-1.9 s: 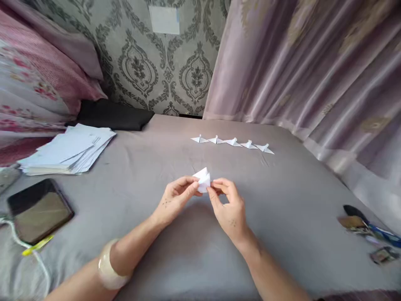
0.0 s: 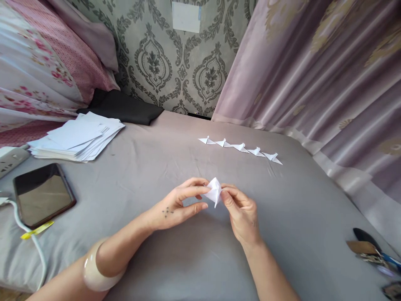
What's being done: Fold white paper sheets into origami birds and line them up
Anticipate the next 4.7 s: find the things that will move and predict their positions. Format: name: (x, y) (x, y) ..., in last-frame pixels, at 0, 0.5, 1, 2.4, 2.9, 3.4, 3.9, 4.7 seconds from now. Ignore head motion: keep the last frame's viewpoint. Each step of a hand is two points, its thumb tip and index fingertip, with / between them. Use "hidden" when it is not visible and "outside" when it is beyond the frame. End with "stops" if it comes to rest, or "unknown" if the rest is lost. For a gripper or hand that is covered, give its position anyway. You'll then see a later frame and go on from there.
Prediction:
white folded paper bird: (214, 191) (213, 199) (212, 196) (213, 195) (210, 193) (208, 197) (207, 201) (212, 202)
left hand: (206, 206)/(217, 195) (200, 202)/(215, 209) (197, 199)/(209, 199) (199, 199)/(212, 198) (206, 194)/(209, 198) (209, 198)/(208, 201) (208, 195)/(209, 198) (207, 201)/(213, 203)
right hand: (223, 194)/(219, 194) (219, 194)/(213, 196) (220, 193)/(214, 193) (219, 191)/(213, 192) (216, 199)/(213, 198) (211, 203)/(211, 205) (212, 203)/(213, 205) (215, 207)/(213, 205)

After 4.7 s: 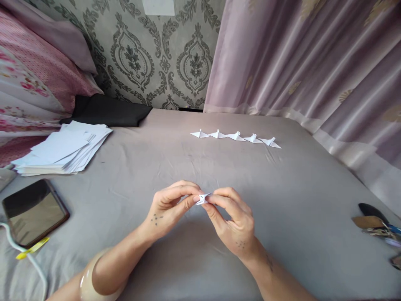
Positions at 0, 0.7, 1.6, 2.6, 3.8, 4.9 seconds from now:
white folded paper bird: (203, 199) (203, 195) (204, 194) (211, 180) (210, 172) (211, 171)
left hand: (198, 199)/(204, 200) (205, 207)/(207, 197) (203, 194)/(202, 192) (217, 171)/(207, 165) (212, 171)/(203, 183) (211, 169)/(211, 172)
right hand: (208, 204)/(203, 202) (207, 200)/(209, 203) (208, 194)/(206, 196) (213, 171)/(212, 167) (214, 166)/(212, 178) (221, 164)/(216, 169)

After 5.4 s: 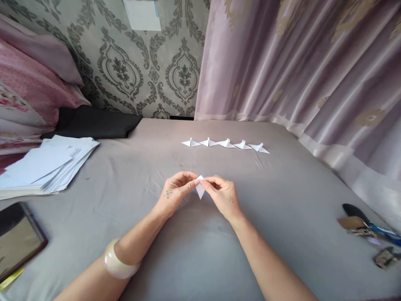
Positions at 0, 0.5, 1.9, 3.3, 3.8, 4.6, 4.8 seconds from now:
left hand: (200, 181)/(198, 180) (197, 182)/(197, 182) (198, 183)/(197, 185) (197, 179)/(195, 184) (198, 180)/(198, 186) (191, 189)/(200, 186) (194, 193)/(200, 187)
right hand: (202, 182)/(202, 183) (203, 183)/(203, 183) (203, 187)/(203, 189) (197, 188)/(198, 182) (204, 180)/(202, 185) (209, 189)/(202, 186) (209, 193)/(202, 186)

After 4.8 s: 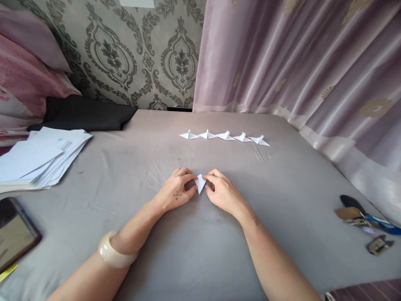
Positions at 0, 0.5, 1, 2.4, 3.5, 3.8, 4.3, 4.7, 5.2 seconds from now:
white folded paper bird: (200, 183) (200, 184) (199, 183) (200, 180) (198, 182) (199, 170) (197, 176) (198, 175) (197, 183)
left hand: (193, 186)/(198, 181) (195, 185)/(198, 181) (195, 178)/(196, 182) (192, 181)/(200, 182) (198, 180)/(196, 175) (200, 171)/(199, 171) (194, 176)/(196, 176) (192, 177)/(197, 175) (186, 189)/(197, 185)
right hand: (208, 186)/(201, 180) (207, 181)/(201, 182) (207, 181)/(204, 184) (208, 180)/(199, 180) (203, 180)/(204, 182) (200, 174)/(202, 175) (206, 175)/(198, 175) (209, 177)/(201, 174) (210, 185)/(199, 184)

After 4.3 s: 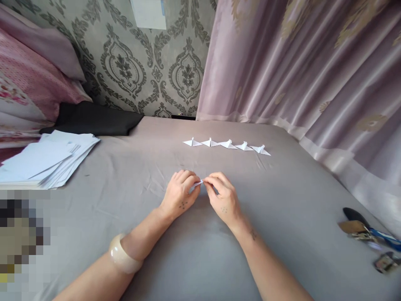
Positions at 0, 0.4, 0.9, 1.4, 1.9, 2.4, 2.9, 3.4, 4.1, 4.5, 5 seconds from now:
left hand: (198, 183)/(200, 183) (195, 183)/(200, 182) (189, 195)/(200, 192) (191, 194)/(198, 192) (196, 188)/(196, 191) (195, 186)/(194, 191) (195, 186)/(194, 190) (194, 187)/(193, 190) (193, 185)/(192, 190) (192, 188)/(199, 189) (190, 197)/(198, 196)
right hand: (209, 182)/(202, 182) (212, 184)/(204, 181) (212, 192)/(202, 191) (207, 194)/(203, 192) (207, 190)/(203, 192) (209, 191)/(204, 190) (206, 187)/(205, 191) (205, 187)/(205, 192) (205, 186)/(205, 192) (205, 187)/(203, 188) (211, 196)/(202, 193)

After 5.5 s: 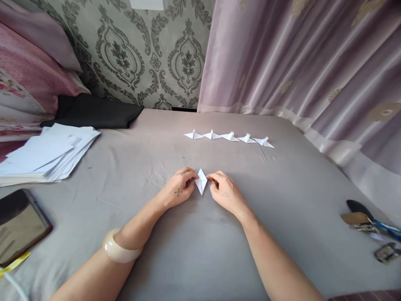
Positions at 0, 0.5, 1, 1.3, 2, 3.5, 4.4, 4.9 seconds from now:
white folded paper bird: (201, 181) (200, 178) (202, 166) (205, 169) (207, 177) (202, 180) (206, 173) (203, 170)
left hand: (190, 183)/(199, 181) (198, 180)/(198, 171) (201, 175)/(199, 176) (196, 170)/(199, 164) (205, 183)/(204, 171) (201, 178)/(204, 167) (205, 175)/(202, 171) (204, 176)/(203, 175)
right hand: (214, 183)/(205, 179) (205, 178)/(204, 180) (207, 174)/(208, 174) (211, 171)/(210, 172) (211, 174)/(208, 174) (212, 176)/(211, 175) (211, 172)/(213, 169) (208, 173)/(209, 172)

